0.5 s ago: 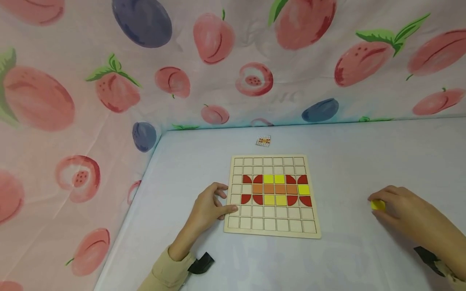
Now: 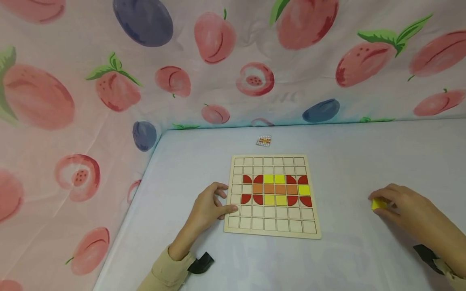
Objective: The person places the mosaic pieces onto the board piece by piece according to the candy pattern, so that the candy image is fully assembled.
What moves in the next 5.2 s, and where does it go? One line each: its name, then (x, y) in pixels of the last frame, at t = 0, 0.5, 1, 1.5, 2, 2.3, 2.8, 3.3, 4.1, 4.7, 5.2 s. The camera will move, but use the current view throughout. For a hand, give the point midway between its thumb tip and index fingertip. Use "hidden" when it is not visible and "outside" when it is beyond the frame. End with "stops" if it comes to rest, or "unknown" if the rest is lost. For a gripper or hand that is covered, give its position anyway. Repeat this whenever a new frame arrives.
yellow square mosaic tile: (379, 204) (379, 205) (375, 205) (360, 200) (336, 193) (324, 191) (300, 187) (279, 184) (254, 184) (245, 189) (246, 189)
right hand: (372, 208) (373, 209) (371, 208) (357, 203) (334, 196) (322, 193) (299, 189) (278, 185) (253, 182) (245, 186) (245, 187)

